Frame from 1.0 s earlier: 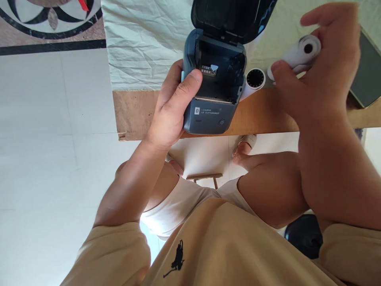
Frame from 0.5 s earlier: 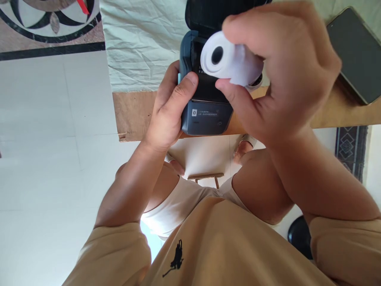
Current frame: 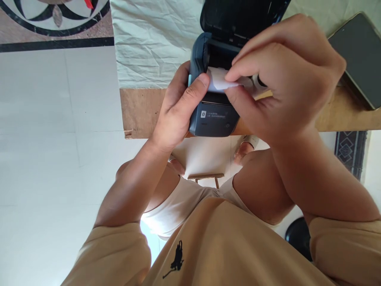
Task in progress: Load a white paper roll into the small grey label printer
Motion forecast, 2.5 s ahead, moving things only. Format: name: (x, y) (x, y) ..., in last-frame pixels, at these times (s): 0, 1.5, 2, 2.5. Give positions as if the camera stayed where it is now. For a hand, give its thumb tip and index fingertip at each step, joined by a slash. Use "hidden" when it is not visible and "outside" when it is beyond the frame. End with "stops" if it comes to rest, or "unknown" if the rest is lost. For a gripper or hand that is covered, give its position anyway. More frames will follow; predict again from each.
left hand: (204, 72)/(212, 78) (213, 97)/(214, 71) (216, 94)/(212, 74) (216, 91)/(216, 75)
right hand: (234, 83)/(229, 86) (250, 85)/(258, 46) unknown

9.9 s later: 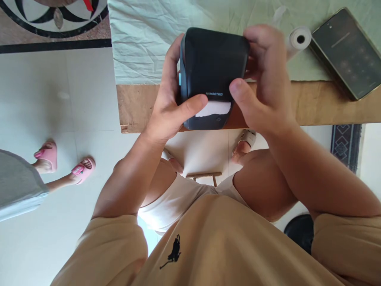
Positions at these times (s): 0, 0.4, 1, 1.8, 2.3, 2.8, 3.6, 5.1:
small grey label printer: (213, 78) (211, 80) (214, 74) (212, 80) (218, 89) (210, 78) stops
white paper roll with narrow core: (295, 43) (295, 43) (295, 43) (295, 43) (295, 43) (295, 43) (295, 43) (294, 59)
white paper roll with wide black core: hidden hidden hidden (219, 77) (221, 89) (314, 38) (255, 84) (255, 87)
left hand: (200, 96)/(197, 45) (196, 81)/(204, 63) (177, 53)/(205, 34) (194, 63)/(207, 68) (208, 71)/(217, 73) (188, 59)/(206, 64) (183, 56)/(211, 63) (194, 61)/(211, 62)
right hand: (233, 87)/(237, 44) (225, 96)/(230, 40) (224, 96)/(236, 33) (268, 61)/(272, 60) (221, 102)/(222, 79) (297, 66)/(278, 38) (245, 100)/(256, 72) (289, 75)/(295, 30)

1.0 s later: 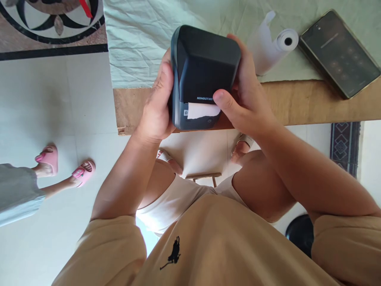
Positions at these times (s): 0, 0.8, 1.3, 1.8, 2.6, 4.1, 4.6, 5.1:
small grey label printer: (204, 77) (202, 83) (207, 91) (199, 81) (201, 81) stops
white paper roll with narrow core: (276, 49) (276, 49) (276, 49) (276, 49) (276, 49) (282, 60) (291, 54) (255, 60)
white paper roll with wide black core: hidden (204, 80) (209, 91) (287, 43) (243, 86) stops
left hand: (165, 58)/(193, 40) (182, 67)/(196, 72) (194, 75)/(207, 75) (176, 63)/(196, 67) (172, 61)/(200, 66) (182, 65)/(200, 66) (183, 65)/(201, 69) (185, 68)/(200, 65)
right hand: (214, 98)/(223, 37) (251, 64)/(255, 63) (214, 104)/(213, 81) (281, 68)/(261, 42) (237, 101)/(246, 74) (279, 76)/(282, 32) (286, 75)/(300, 26) unknown

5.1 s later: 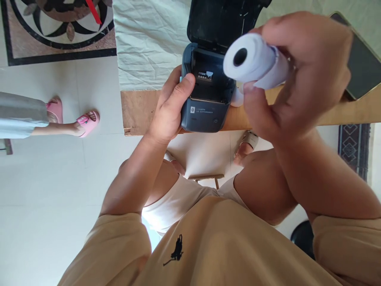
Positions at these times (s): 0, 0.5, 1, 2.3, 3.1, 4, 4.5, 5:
white paper roll with narrow core: (260, 63) (213, 72) (204, 77) (208, 92) hidden hidden hidden hidden
left hand: (192, 72)/(206, 69) (191, 81)/(200, 74) (193, 84)/(202, 79) (202, 112)/(195, 49) (196, 90)/(201, 77) (199, 81)/(201, 75) (175, 62)/(204, 42) (167, 60)/(186, 69)

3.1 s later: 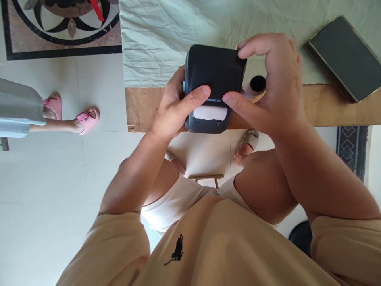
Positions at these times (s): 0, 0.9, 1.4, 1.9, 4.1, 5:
small grey label printer: (213, 87) (213, 87) (213, 78) (208, 80) (213, 88) (214, 88)
white paper roll with narrow core: hidden hidden hidden hidden (331, 39) (299, 58)
left hand: (203, 87)/(208, 75) (207, 78)/(209, 72) (183, 58)/(214, 38) (174, 57)/(193, 66) (199, 73)/(205, 85) (199, 72)/(205, 88)
right hand: (223, 99)/(237, 62) (220, 97)/(235, 60) (229, 89)/(239, 57) (222, 102)/(233, 60) (326, 37)/(313, 30) (297, 68)/(313, 41)

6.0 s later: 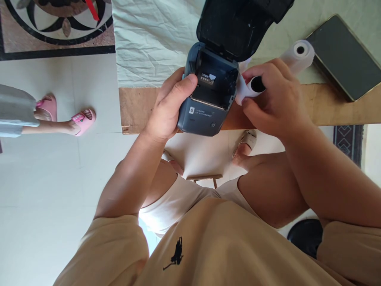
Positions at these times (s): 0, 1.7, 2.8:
white paper roll with wide black core: (250, 88) (241, 65) (208, 92)
right hand: (242, 101)/(243, 82) (233, 88)/(233, 65) (217, 102)/(214, 90)

